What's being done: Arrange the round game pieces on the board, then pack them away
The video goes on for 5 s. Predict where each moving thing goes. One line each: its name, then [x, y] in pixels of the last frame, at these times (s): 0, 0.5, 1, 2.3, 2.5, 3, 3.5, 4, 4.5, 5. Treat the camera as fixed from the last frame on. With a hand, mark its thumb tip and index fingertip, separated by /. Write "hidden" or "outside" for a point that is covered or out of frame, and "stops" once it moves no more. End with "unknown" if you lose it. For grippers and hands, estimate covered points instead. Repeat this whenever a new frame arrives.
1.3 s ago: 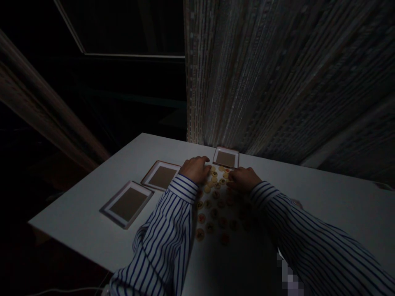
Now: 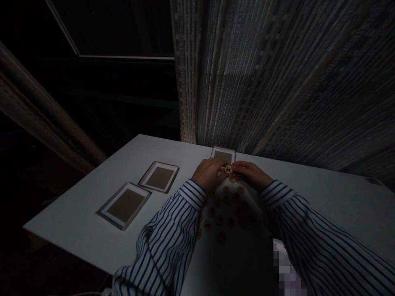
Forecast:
round wooden chess piece: [228, 169] [228, 170] [226, 173] hidden hidden hidden hidden [219, 180] stops
left hand: [227, 175]/[228, 165] [228, 175]/[229, 168] [226, 177]/[228, 171] [228, 180]/[224, 179] [227, 180]/[223, 178] [228, 182]/[224, 181] [223, 171]/[224, 169] [213, 162]/[214, 158] [204, 157]/[205, 152] [201, 155]/[203, 150]
right hand: [230, 168]/[230, 169] [229, 168]/[229, 170] [244, 161]/[242, 164] [245, 174]/[242, 175] [243, 176]/[239, 176] [242, 177]/[237, 177] [235, 181]/[232, 181] [234, 180]/[232, 181] [234, 180]/[232, 180] [233, 180]/[231, 179]

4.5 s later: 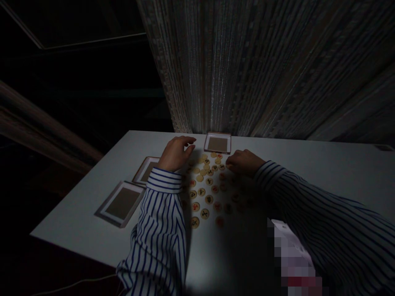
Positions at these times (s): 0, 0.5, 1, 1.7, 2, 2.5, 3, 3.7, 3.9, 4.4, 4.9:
round wooden chess piece: hidden hidden [226, 164] [228, 154] [226, 155] [222, 156] [230, 164] [224, 167] stops
left hand: [194, 146]/[195, 141] [190, 145]/[192, 139] [195, 146]/[196, 141] [226, 162]/[226, 152] [226, 159]/[227, 153] [223, 160]/[224, 155] [211, 155]/[211, 147] [188, 151]/[187, 145] [185, 155]/[187, 149] [194, 163]/[192, 159] [194, 164]/[193, 161]
right hand: [230, 166]/[228, 167] [228, 167]/[226, 165] [227, 165]/[225, 164] [228, 153]/[227, 154] [227, 154]/[226, 155] [224, 157]/[224, 154] [234, 162]/[229, 162] [230, 168]/[227, 166] [230, 168]/[227, 166] [230, 168]/[230, 168] [228, 166]/[226, 162]

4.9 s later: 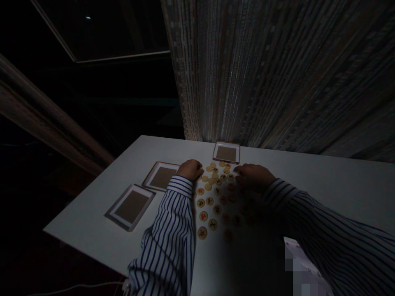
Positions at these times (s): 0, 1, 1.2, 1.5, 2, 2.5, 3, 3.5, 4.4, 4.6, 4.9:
round wooden chess piece: [202, 170] [200, 157] [201, 157] [206, 156] [215, 161] [237, 174] [292, 181] [336, 173] [345, 180] [343, 179] [335, 179]
left hand: [202, 172]/[202, 169] [200, 157]/[201, 154] [200, 156]/[201, 153] [203, 156]/[205, 151] [214, 162]/[215, 156] [236, 176]/[236, 167] [294, 182]/[285, 169] [330, 172]/[327, 165] [351, 183]/[343, 175] [355, 186]/[342, 177] [349, 187]/[331, 175]
right hand: [238, 177]/[235, 172] [229, 172]/[226, 169] [229, 172]/[225, 168] [234, 171]/[230, 166] [260, 172]/[252, 165] [302, 172]/[289, 164] [353, 184]/[334, 173] [377, 190]/[354, 177] [342, 183]/[338, 179] [344, 181]/[338, 179] [345, 182]/[327, 179]

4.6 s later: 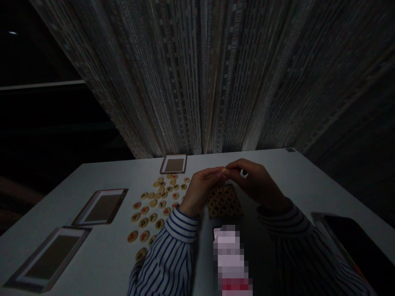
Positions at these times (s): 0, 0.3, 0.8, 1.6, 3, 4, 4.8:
round wooden chess piece: [225, 171] [223, 172] [224, 176] [227, 180] hidden hidden hidden
left hand: [226, 175]/[226, 169] [226, 176]/[223, 170] [224, 175]/[223, 175] [226, 182]/[228, 182] [208, 180]/[209, 177] [204, 179]/[205, 174] [201, 177]/[201, 173]
right hand: [225, 172]/[225, 172] [227, 173]/[221, 173] [223, 183]/[220, 174] [227, 186]/[224, 182] [233, 193]/[231, 191] [234, 192]/[232, 192] [236, 194]/[232, 195]

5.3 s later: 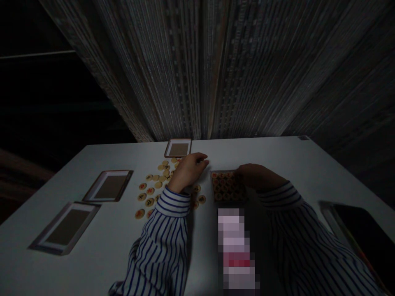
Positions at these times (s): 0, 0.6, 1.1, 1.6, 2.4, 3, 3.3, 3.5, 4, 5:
round wooden chess piece: [197, 187] [197, 187] [197, 187] [197, 187] [197, 187] [197, 187] [198, 184] [202, 177] [216, 168] [222, 164]
left hand: [207, 161]/[207, 157] [207, 161]/[207, 158] [204, 160]/[204, 156] [196, 159]/[198, 154] [191, 182]/[192, 186] [195, 189]/[196, 186] [199, 184]/[197, 184] [201, 181]/[201, 178] [215, 175]/[216, 164] [221, 175]/[219, 162]
right hand: [241, 179]/[236, 180] [241, 179]/[237, 181] [244, 174]/[239, 173] [245, 153]/[239, 151] [224, 164]/[221, 160] [226, 165]/[223, 160] [227, 165]/[224, 159] [228, 165]/[224, 159] [230, 164]/[228, 165] [226, 163]/[224, 160]

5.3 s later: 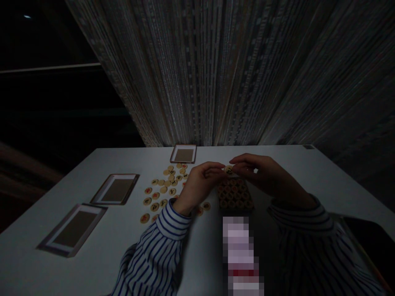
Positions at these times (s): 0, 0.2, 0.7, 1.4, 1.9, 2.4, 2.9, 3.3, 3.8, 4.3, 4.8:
round wooden chess piece: [228, 169] [228, 170] [228, 171] [226, 169] [226, 170] [226, 171] [235, 174] [234, 180] hidden hidden hidden
right hand: [233, 170]/[229, 165] [232, 171]/[228, 166] [231, 172]/[228, 171] [231, 169]/[226, 166] [230, 174]/[224, 168] [228, 178]/[223, 169] [237, 179]/[235, 173] [238, 183]/[234, 180] [236, 185]/[236, 186] [236, 186]/[235, 187] [237, 185]/[231, 186]

